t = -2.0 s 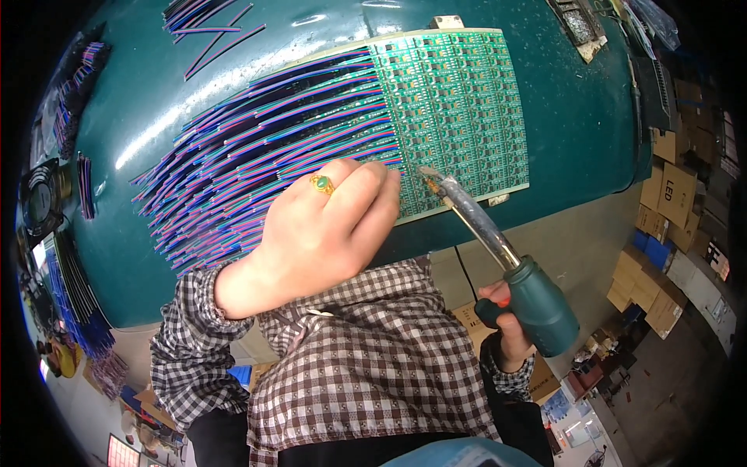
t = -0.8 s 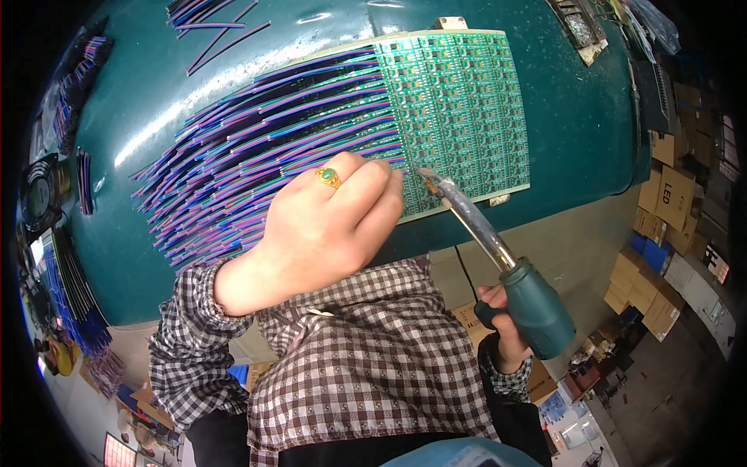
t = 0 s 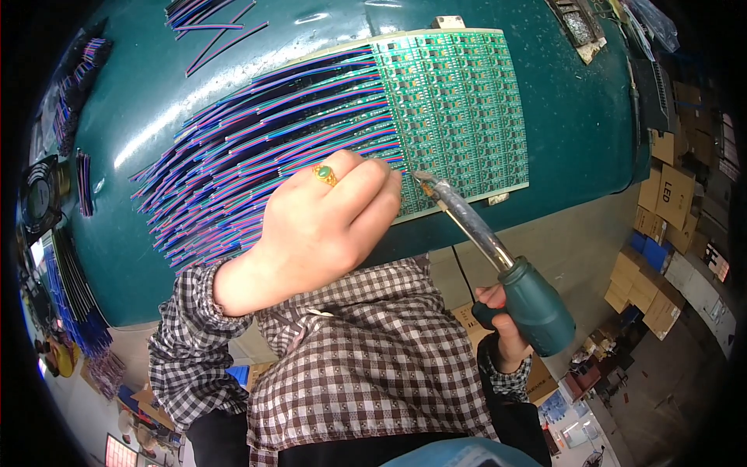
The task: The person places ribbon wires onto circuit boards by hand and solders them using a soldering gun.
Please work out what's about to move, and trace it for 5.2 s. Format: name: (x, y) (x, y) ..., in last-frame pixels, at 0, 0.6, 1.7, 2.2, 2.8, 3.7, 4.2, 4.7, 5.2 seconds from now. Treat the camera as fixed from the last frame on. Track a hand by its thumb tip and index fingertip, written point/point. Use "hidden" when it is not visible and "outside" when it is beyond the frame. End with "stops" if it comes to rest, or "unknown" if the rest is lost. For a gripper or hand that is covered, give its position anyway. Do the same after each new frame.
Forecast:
green soldering gun: (525, 298) (523, 298) (600, 183) (598, 174) (592, 177) (588, 254) (575, 254) (562, 284) (532, 293)
multicolored ribbon wire: (226, 46) (226, 46) (226, 46) (226, 46) (235, 62) (384, 199) hidden hidden hidden
left hand: (367, 206)/(389, 178) (373, 206)/(389, 178) (368, 206)/(384, 183) (205, 65)/(200, 53) (239, 60)/(231, 50) (374, 205)/(386, 188) (360, 225)/(384, 181) (368, 221)/(390, 178) (369, 221)/(393, 179)
right hand: (476, 324)/(498, 279) (474, 322)/(496, 278) (614, 195)/(578, 167) (609, 189)/(573, 158) (600, 188)/(569, 159) (596, 276)/(563, 239) (581, 278)/(546, 240) (550, 313)/(535, 260) (486, 318)/(502, 278)

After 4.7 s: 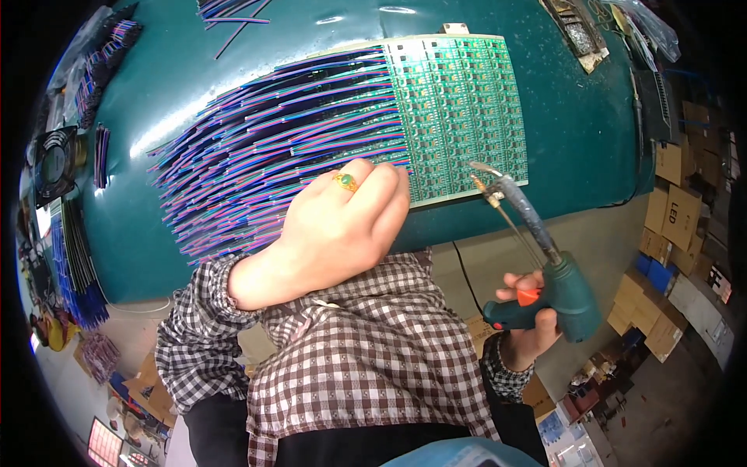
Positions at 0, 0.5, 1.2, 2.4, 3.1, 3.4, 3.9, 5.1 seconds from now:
green soldering gun: (565, 287) (534, 295) (528, 293) (530, 295) stops
left hand: (375, 212)/(399, 171) (376, 212)/(402, 172) (374, 214)/(403, 174) (376, 210)/(401, 175) (382, 206)/(393, 184) (382, 206)/(393, 183) (377, 210)/(402, 178) (382, 203)/(389, 190)
right hand: (552, 314)/(538, 263) (487, 318)/(505, 280) (476, 316)/(504, 274) stops

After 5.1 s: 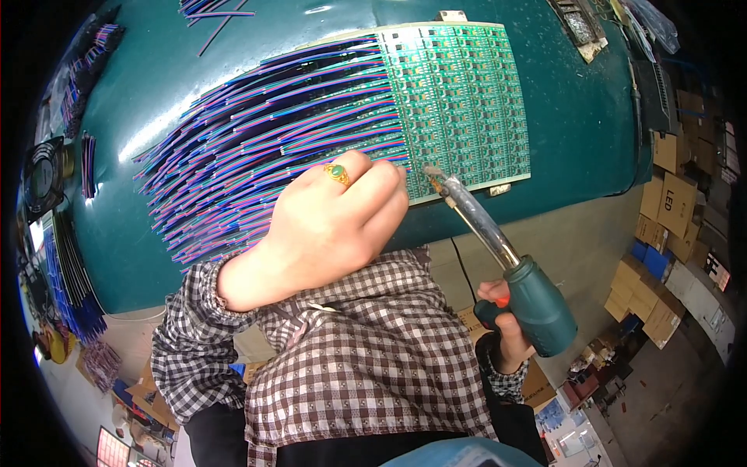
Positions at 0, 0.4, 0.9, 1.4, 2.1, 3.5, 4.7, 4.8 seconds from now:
green soldering gun: (532, 297) (528, 294) (528, 295) (546, 289) (591, 236) (567, 274) (538, 295) (537, 295)
left hand: (379, 204)/(386, 191) (381, 201)/(387, 188) (381, 203)/(388, 189) (382, 200)/(388, 188) (211, 58)/(206, 50) (371, 220)/(398, 185) (379, 218)/(399, 187) (377, 217)/(400, 186)
right hand: (480, 319)/(506, 274) (478, 319)/(504, 274) (475, 319)/(503, 276) (515, 313)/(514, 265) (592, 254)/(562, 217) (557, 297)/(536, 252) (506, 321)/(508, 269) (504, 321)/(506, 271)

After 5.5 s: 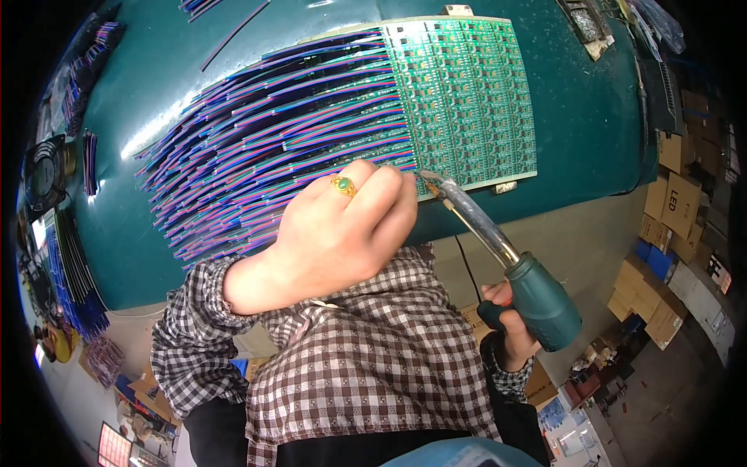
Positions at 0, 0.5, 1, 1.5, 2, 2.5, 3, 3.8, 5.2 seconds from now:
right hand: (488, 317)/(506, 278) (501, 317)/(507, 281) (496, 320)/(509, 279) (504, 317)/(503, 290) (487, 319)/(510, 275) stops

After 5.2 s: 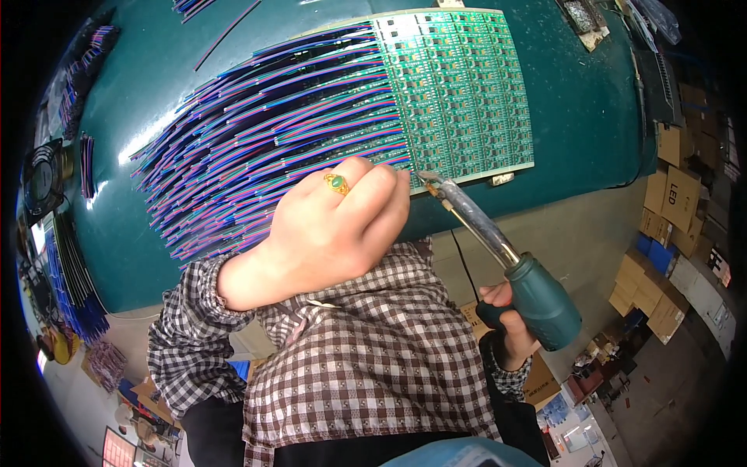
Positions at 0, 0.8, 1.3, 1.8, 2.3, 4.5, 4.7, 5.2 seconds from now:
green soldering gun: (536, 293) (560, 276) (597, 234) (590, 247) (582, 264) (528, 293) (527, 294) (535, 296)
multicolored ribbon wire: (225, 33) (225, 33) (225, 33) (236, 29) (305, 153) hidden hidden hidden
left hand: (371, 209)/(397, 175) (372, 211)/(399, 174) (229, 54)/(238, 24) (251, 19)/(251, 17) (332, 158)/(336, 135) (386, 213)/(403, 180) stops
right hand: (489, 318)/(513, 271) (534, 309)/(521, 259) (597, 258)/(566, 213) (587, 267)/(559, 225) (578, 289)/(549, 242) (479, 316)/(502, 274) (475, 316)/(500, 277) (485, 321)/(504, 278)

